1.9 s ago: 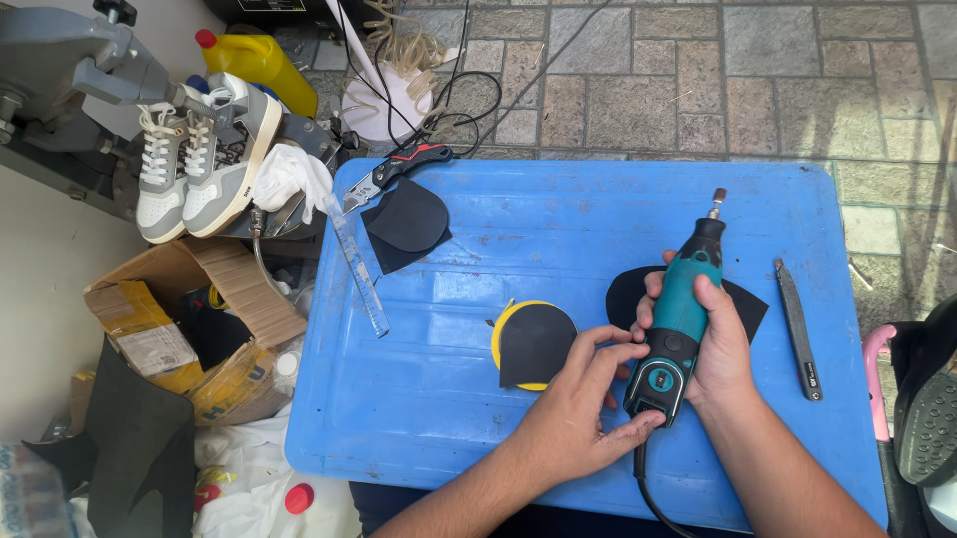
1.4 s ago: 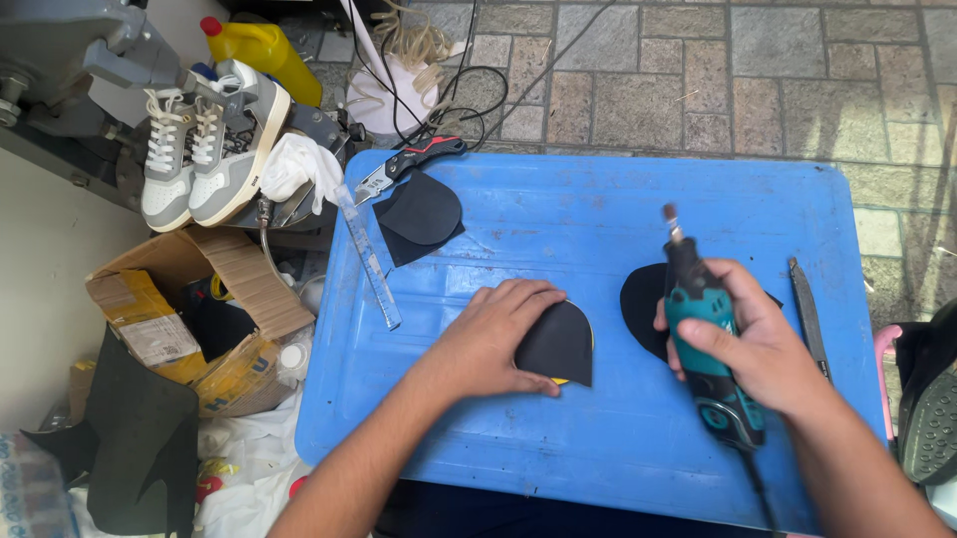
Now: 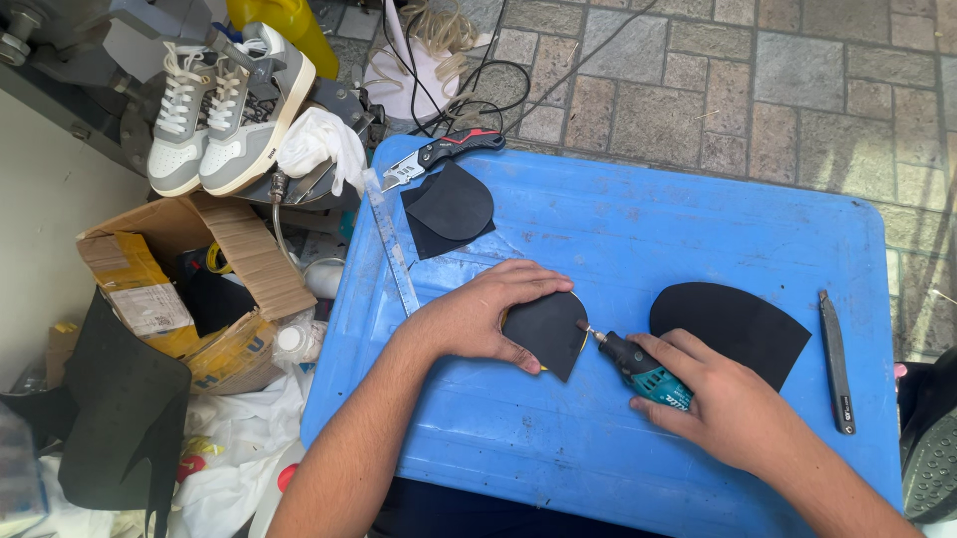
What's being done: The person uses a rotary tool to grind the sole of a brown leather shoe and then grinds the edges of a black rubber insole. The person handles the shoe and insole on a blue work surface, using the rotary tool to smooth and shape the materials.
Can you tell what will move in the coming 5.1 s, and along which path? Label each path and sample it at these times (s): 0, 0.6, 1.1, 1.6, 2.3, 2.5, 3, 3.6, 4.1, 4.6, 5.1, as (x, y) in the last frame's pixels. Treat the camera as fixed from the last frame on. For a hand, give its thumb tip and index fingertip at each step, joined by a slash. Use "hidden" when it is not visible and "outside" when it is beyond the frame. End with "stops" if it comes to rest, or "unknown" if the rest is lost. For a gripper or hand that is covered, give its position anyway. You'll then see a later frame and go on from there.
teal and black rotary tool: (673, 392) (669, 417) (670, 400) (667, 412) (656, 422) (660, 431) (660, 412) (657, 424) (662, 405) (660, 410) (668, 388)
right hand: (627, 414)/(625, 337) (623, 434)/(617, 357) (624, 418)/(625, 346) (623, 430)/(616, 352) (618, 440)/(610, 362) (621, 446)/(603, 370) (615, 427)/(614, 356) (621, 438)/(604, 362) (619, 421)/(619, 348) (616, 425)/(614, 352) (621, 404)/(626, 341)

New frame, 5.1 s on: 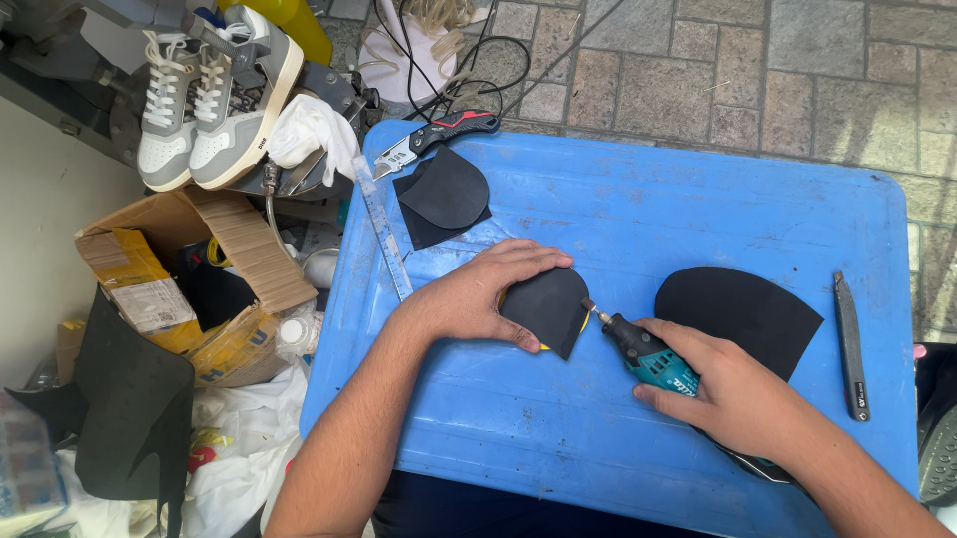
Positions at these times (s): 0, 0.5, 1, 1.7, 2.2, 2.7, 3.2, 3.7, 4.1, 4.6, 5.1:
teal and black rotary tool: (679, 380) (679, 375) (677, 377) (676, 377) (675, 379) (679, 383) (672, 385) (672, 383) (671, 374) (667, 407) (666, 407)
right hand: (629, 396)/(636, 331) (624, 389)/(634, 322) (620, 392)/(627, 324) (625, 391)/(637, 323) (622, 392)/(631, 328) (631, 400)/(629, 339) (623, 403)/(622, 336) (623, 402)/(621, 333) (620, 388)/(627, 324) (620, 427)/(609, 362) (622, 430)/(614, 367)

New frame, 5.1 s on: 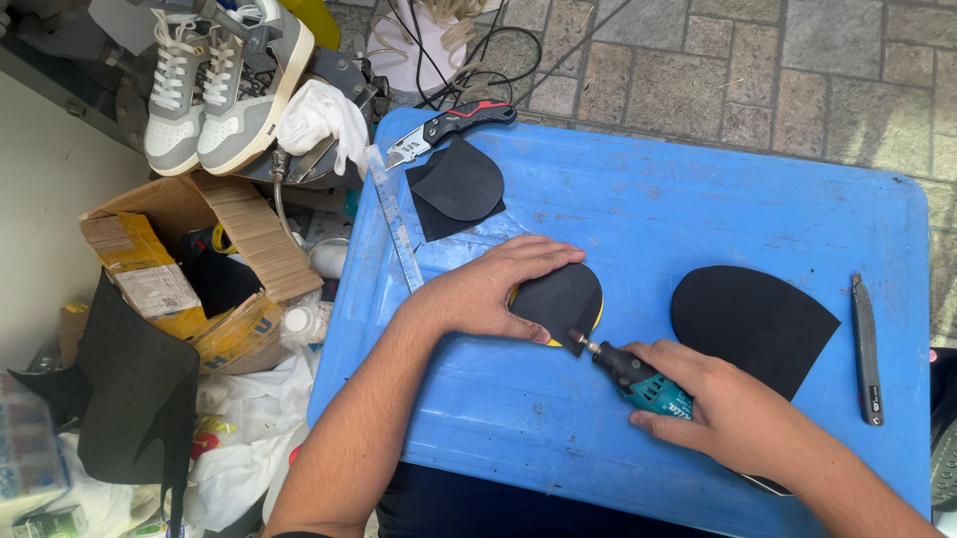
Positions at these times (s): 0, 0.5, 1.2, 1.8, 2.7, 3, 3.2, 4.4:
teal and black rotary tool: (676, 403) (675, 403) (673, 415) (678, 403) (689, 366) (686, 371) (681, 375) (677, 390)
right hand: (632, 426)/(624, 362) (627, 423)/(614, 357) (638, 436)/(614, 367) (634, 427)/(625, 362) (632, 376)/(637, 318) (630, 385)/(624, 321) (627, 393)/(622, 327) (627, 404)/(626, 332)

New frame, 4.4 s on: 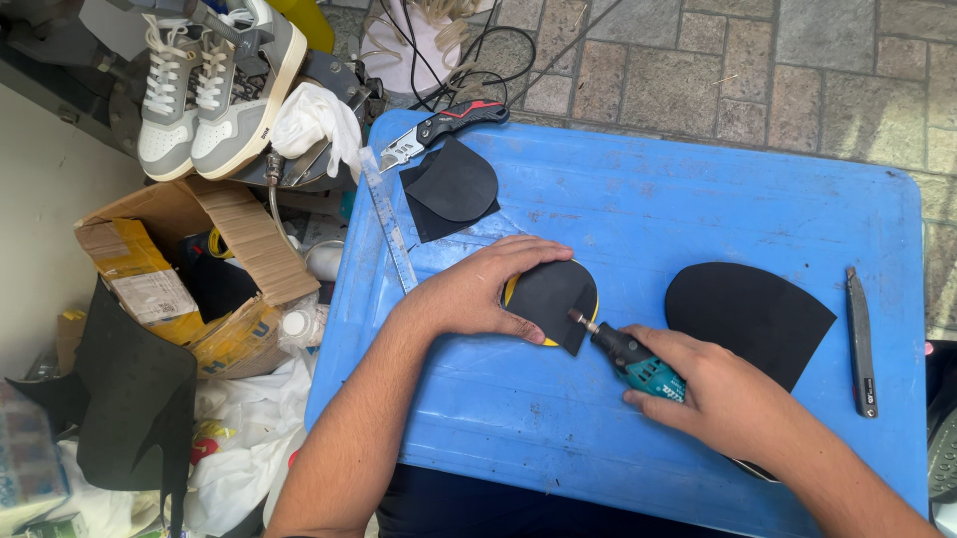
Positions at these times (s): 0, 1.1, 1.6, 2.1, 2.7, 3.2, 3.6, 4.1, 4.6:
teal and black rotary tool: (670, 387) (673, 384) (669, 382) (668, 392) (675, 387) (684, 370) (682, 371) (681, 372) (690, 370)
right hand: (621, 402)/(620, 330) (622, 403)/(618, 326) (618, 397)/(617, 326) (623, 412)/(611, 340) (628, 407)/(613, 330) (628, 382)/(641, 317) (623, 385)/(636, 317) (628, 390)/(630, 326) (635, 389)/(630, 324)

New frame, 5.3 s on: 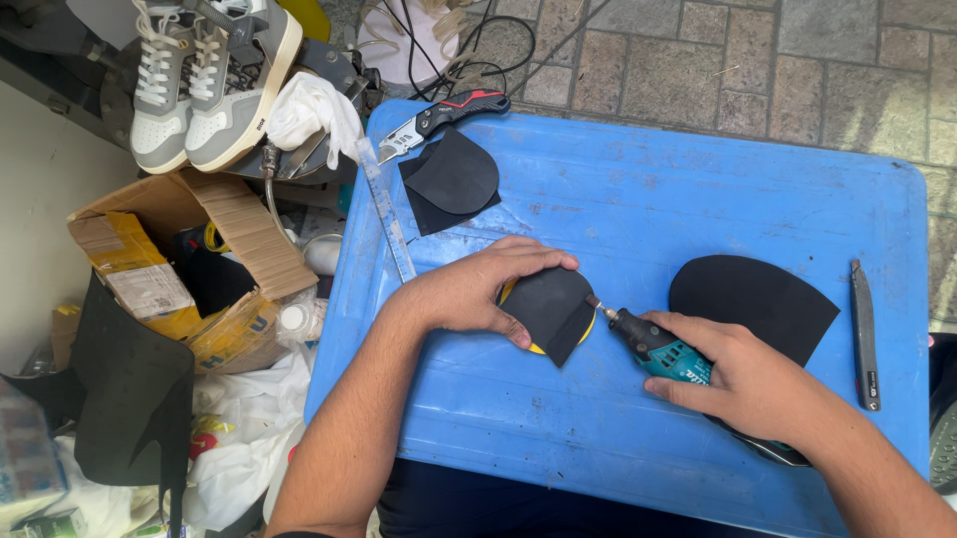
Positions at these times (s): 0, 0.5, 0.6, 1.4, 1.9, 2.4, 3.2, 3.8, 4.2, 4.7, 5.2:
teal and black rotary tool: (691, 368) (680, 365) (680, 365) (675, 372) (673, 368) (670, 381) (671, 377) (682, 358) (682, 364) (679, 369) (675, 377)
left hand: (523, 358)/(577, 260) (526, 356)/(576, 261) (522, 355)/(572, 260) (526, 360)/(575, 263) (526, 356)/(576, 261) (528, 354)/(576, 261) (534, 353)/(574, 258) (548, 350)/(573, 249) stops

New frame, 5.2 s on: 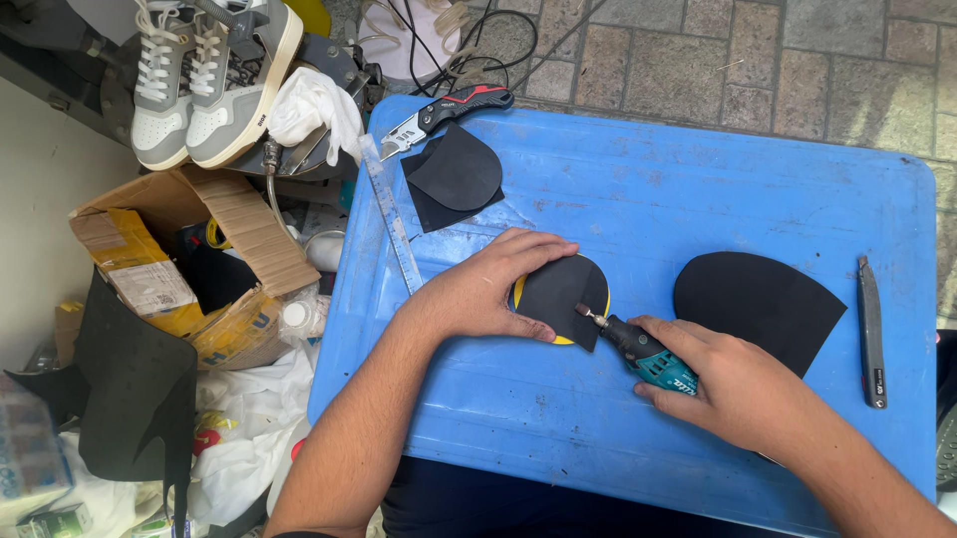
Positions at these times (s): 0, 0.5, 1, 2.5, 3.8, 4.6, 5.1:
teal and black rotary tool: (680, 377) (679, 387) (680, 395) (691, 365) (691, 396) (709, 389) (713, 366)
left hand: (547, 348)/(577, 247) (547, 349)/(577, 247) (548, 349)/(577, 248) (543, 347)/(578, 246) (543, 348)/(575, 248) (539, 342)/(566, 228) (581, 365)/(554, 266)
right hand: (635, 399)/(627, 322) (633, 408)/(622, 333) (640, 414)/(617, 338) (634, 379)/(645, 309) (653, 422)/(623, 345) (667, 416)/(648, 344) (726, 356)/(669, 306)

